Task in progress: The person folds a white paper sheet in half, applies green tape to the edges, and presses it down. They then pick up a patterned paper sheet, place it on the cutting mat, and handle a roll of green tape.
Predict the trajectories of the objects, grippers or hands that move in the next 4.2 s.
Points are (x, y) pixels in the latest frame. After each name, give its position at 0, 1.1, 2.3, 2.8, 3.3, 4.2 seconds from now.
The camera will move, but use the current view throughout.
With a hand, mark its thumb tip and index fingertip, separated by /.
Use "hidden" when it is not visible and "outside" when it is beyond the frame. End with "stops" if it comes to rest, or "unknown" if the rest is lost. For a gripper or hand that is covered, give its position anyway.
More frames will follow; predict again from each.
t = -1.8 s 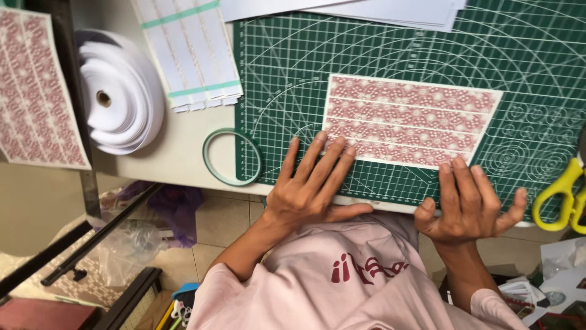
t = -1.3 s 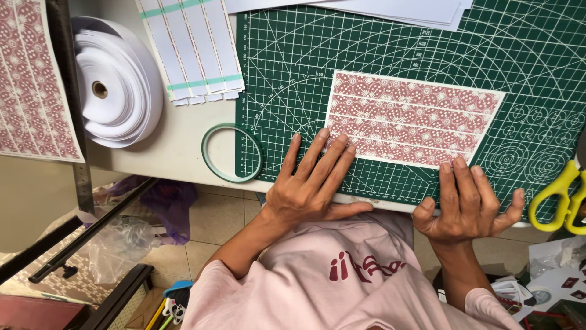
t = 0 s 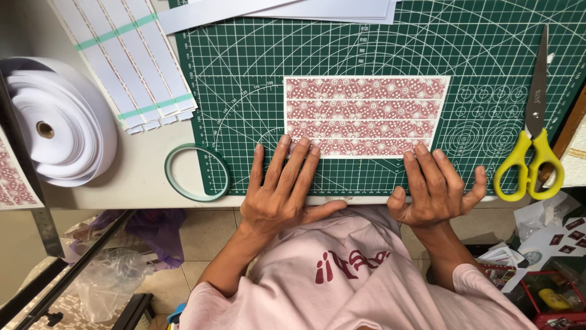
left hand: (346, 203)/(314, 149) (345, 207)/(315, 151) (345, 201)/(313, 147) (345, 200)/(311, 146) (347, 199)/(315, 148) (233, 200)/(232, 194)
right hand: (399, 184)/(405, 153) (402, 186)/(411, 154) (398, 182)/(406, 152) (396, 182)/(403, 149) (401, 180)/(410, 146) (402, 203)/(406, 185)

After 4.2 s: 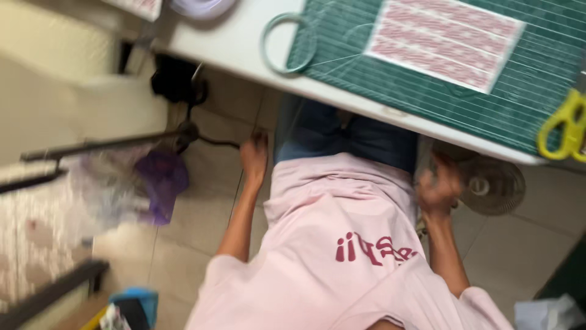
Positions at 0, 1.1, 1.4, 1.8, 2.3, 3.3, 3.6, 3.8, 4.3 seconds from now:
green tape roll: (288, 44) (288, 44) (288, 44) (288, 44) (288, 44) (355, 9) (434, 20) (443, 26) (447, 39)
left hand: (268, 136)/(269, 133) (315, 77)/(314, 84) (309, 82)/(308, 88) (287, 105)/(288, 109) (314, 110)/(309, 106) (347, 46)/(348, 33) (406, 66)/(411, 52) (421, 83)/(426, 67) (433, 95)/(447, 78)
right hand: (423, 162)/(430, 148) (429, 99)/(414, 105) (404, 119)/(392, 123) (388, 161)/(376, 165) (416, 145)/(406, 142) (374, 143)/(372, 130) (428, 100)/(424, 88) (504, 64)/(496, 47) (484, 64)/(499, 32)

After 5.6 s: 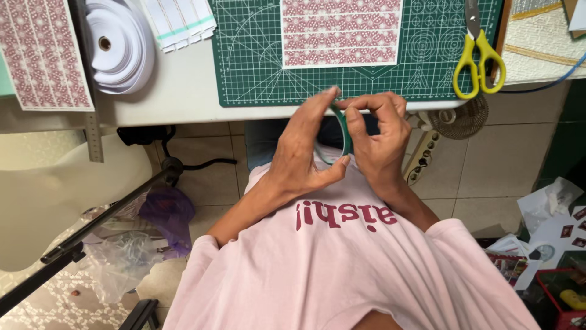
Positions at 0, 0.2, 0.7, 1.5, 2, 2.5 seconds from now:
green tape roll: (331, 135) (353, 139) (350, 143) (339, 157) (330, 169) (309, 193)
left hand: (348, 158)/(332, 91) (362, 162)/(352, 90) (359, 170)/(363, 107) (347, 172)/(362, 76) (346, 178)/(359, 79) (335, 196)/(359, 107)
right hand: (349, 108)/(353, 108) (360, 110)/(364, 109) (375, 83)/(382, 84) (373, 77)/(382, 77) (365, 82)/(373, 80) (365, 112)/(356, 110)

